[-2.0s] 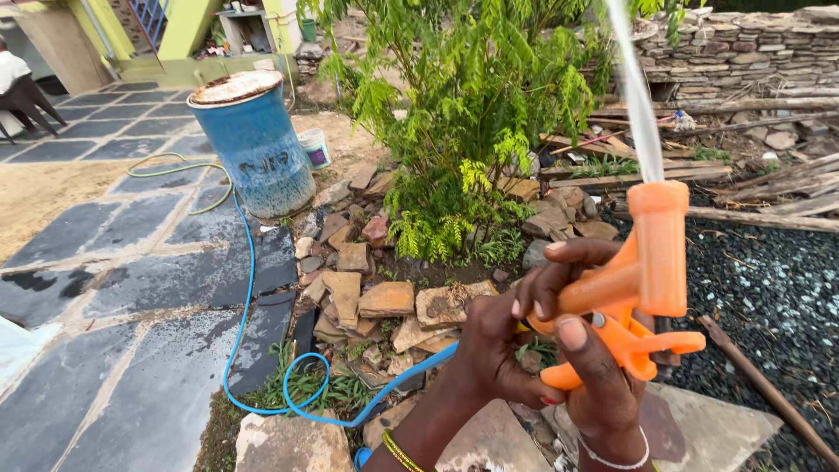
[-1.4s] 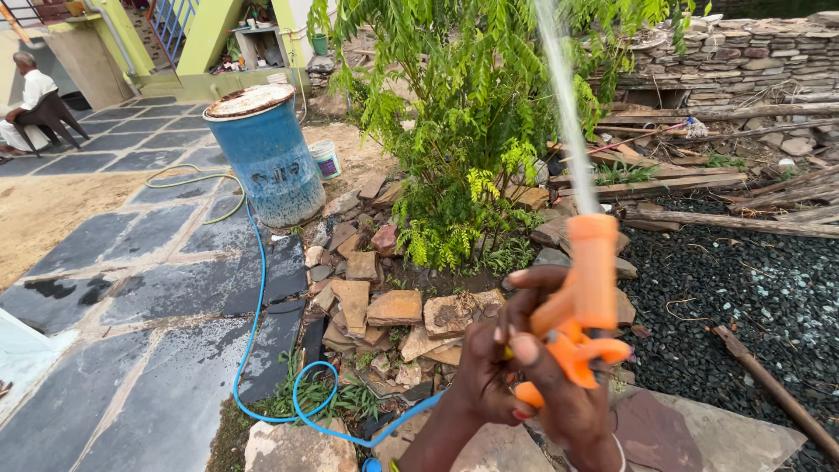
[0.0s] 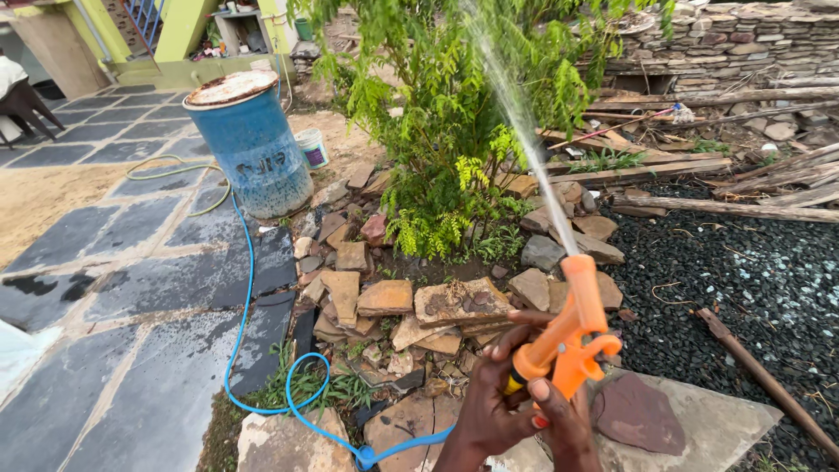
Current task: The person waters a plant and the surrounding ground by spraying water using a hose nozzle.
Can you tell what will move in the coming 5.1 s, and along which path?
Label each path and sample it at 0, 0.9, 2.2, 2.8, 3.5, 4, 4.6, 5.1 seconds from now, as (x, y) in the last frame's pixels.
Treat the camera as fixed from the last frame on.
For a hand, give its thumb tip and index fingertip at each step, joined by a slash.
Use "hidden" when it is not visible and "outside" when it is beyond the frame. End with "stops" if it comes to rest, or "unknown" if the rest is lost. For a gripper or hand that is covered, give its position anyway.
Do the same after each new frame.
orange spray nozzle with blue hose: (569, 328) (553, 356) (581, 349) (485, 331) (493, 412) (514, 459) outside outside
left hand: (547, 416)/(555, 357) (528, 424)/(546, 386) (529, 415)/(552, 396) (419, 383)/(470, 387) outside/(454, 443) outside/(477, 463) outside outside
right hand: (535, 385)/(520, 314) (526, 396)/(509, 352) (529, 375)/(536, 341) (451, 352)/(459, 331) (396, 445)/(438, 374) outside/(455, 412) outside outside

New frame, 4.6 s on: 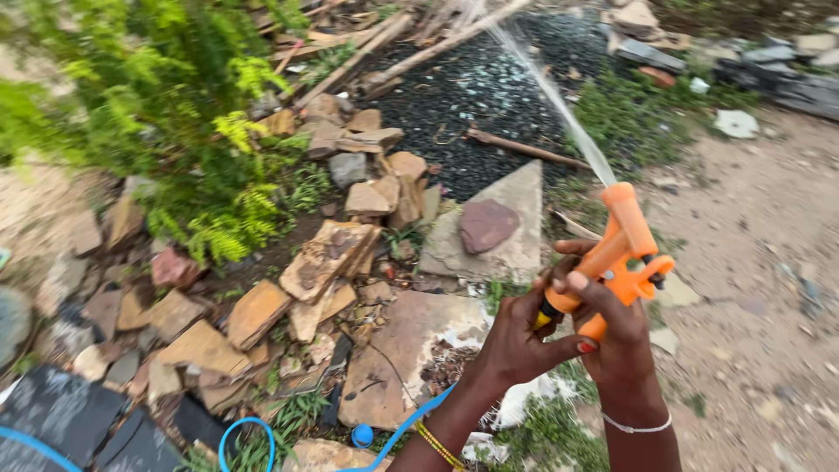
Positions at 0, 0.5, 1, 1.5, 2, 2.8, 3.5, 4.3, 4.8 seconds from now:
orange spray nozzle with blue hose: (611, 256) outside outside outside outside outside outside (834, 358) (837, 385)
left hand: (591, 346)/(571, 294) (717, 425)/(677, 378) outside/(811, 427) outside outside outside/(833, 378) (734, 406)/(738, 372) (710, 394)/(720, 365) (718, 416)/(714, 383)
right hand: (578, 280)/(567, 246) outside/(833, 336) outside outside outside outside (795, 355)/outside (762, 346)/(810, 322) (772, 371)/(823, 354)

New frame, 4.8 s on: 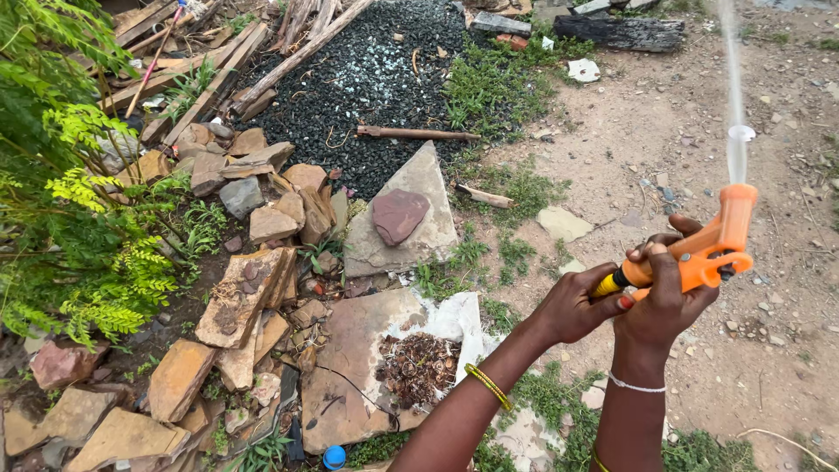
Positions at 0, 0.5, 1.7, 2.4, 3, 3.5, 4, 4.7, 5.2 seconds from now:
orange spray nozzle with blue hose: (701, 245) (703, 262) (686, 257) (680, 263) (680, 264) (689, 268) (681, 266) (669, 261) (679, 263)
left hand: (631, 303)/(623, 278) (627, 319)/(633, 287) (619, 318)/(619, 292) (622, 326)/(614, 308) (622, 326)/(615, 305) (627, 327)/(619, 307) (624, 328)/(611, 310) (619, 325)/(610, 305) (624, 323)/(613, 299)
right hand: (656, 251)/(686, 224) (652, 266)/(678, 245) (634, 266)/(658, 243) (635, 274)/(655, 244) (636, 276)/(656, 246) (643, 277)/(664, 249) (635, 277)/(656, 246) (626, 275)/(647, 243) (636, 274)/(656, 243)

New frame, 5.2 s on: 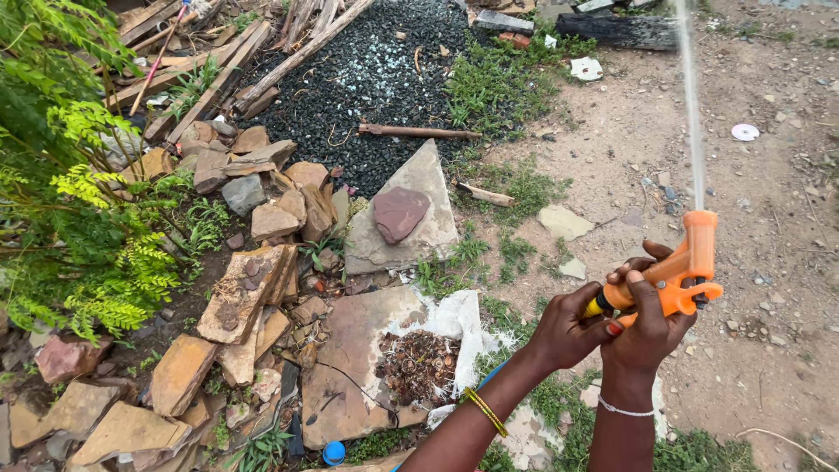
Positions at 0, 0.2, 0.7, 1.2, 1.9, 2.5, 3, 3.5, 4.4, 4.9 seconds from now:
orange spray nozzle with blue hose: (678, 267) (681, 267) (685, 261) (609, 216) (467, 177) (445, 161) (439, 165) (439, 167) (440, 170) (428, 157)
left hand: (621, 327)/(612, 303) (625, 328)/(614, 306) (630, 322)/(626, 299) (556, 269)/(569, 257) (423, 215)/(461, 219) (400, 202)/(440, 208) (391, 206)/(438, 210) (390, 210)/(437, 209) (396, 204)/(436, 195) (384, 195)/(423, 183)
right hand: (635, 278)/(655, 247) (638, 278)/(659, 248) (643, 273)/(663, 244) (569, 224)/(590, 202) (432, 180)/(457, 160) (411, 165)/(426, 152) (402, 168)/(420, 156) (401, 171)/(420, 158) (410, 173)/(427, 160) (401, 164)/(415, 150)

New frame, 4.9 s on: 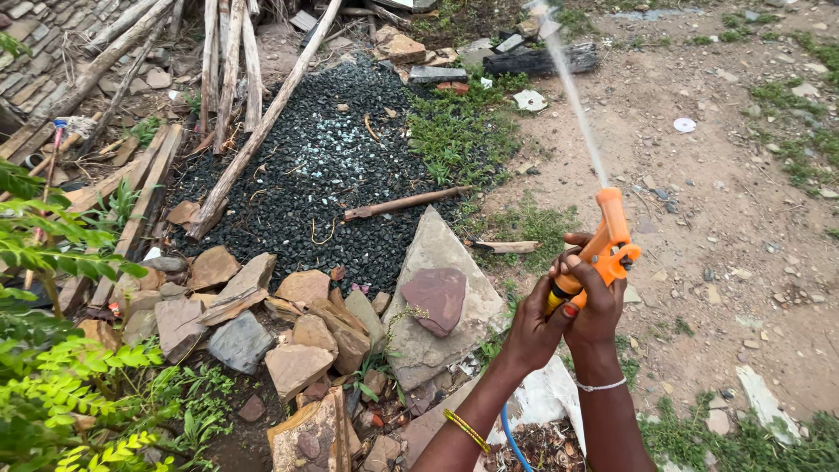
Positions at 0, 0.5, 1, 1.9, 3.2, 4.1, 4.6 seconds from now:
orange spray nozzle with blue hose: (602, 244) (602, 246) (621, 247) (615, 246) (595, 238) (568, 237) (625, 211)
left hand: (572, 306)/(568, 270) (568, 301)/(565, 268) (583, 308)/(580, 275) (584, 306)/(576, 273) (560, 296)/(558, 261) (540, 289)/(540, 267) (602, 263)/(591, 241)
right hand: (576, 261)/(572, 239) (572, 259)/(571, 237) (590, 262)/(590, 240) (589, 263)/(582, 241) (566, 253)/(565, 230) (543, 252)/(542, 231) (605, 226)/(602, 203)

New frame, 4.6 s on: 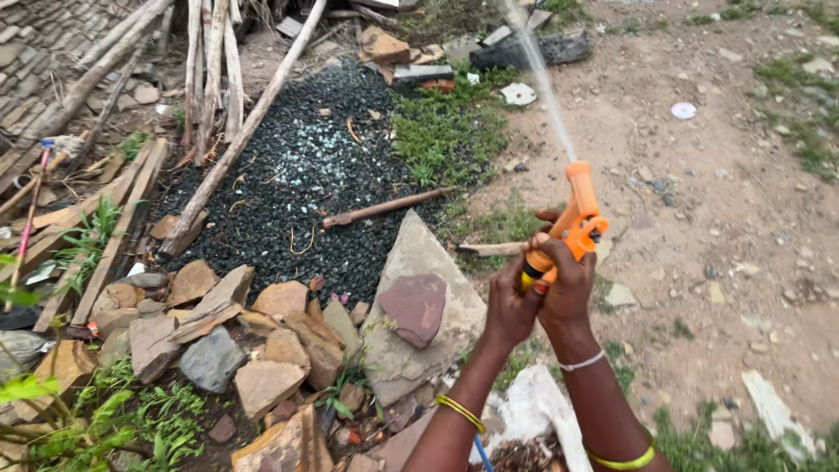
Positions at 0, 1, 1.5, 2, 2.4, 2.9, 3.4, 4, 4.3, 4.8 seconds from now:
orange spray nozzle with blue hose: (572, 220) (806, 173) (822, 150) (791, 118) outside outside outside outside outside outside
left hand: (544, 281)/(543, 252) (812, 230)/(749, 214) (834, 204)/(771, 194) (801, 163)/(750, 171) outside/(816, 125) outside outside outside outside outside
right hand: (547, 239)/(545, 212) (787, 194)/(767, 175) (806, 171)/(784, 155) (785, 133)/(762, 122) outside/(829, 75) outside outside outside outside outside

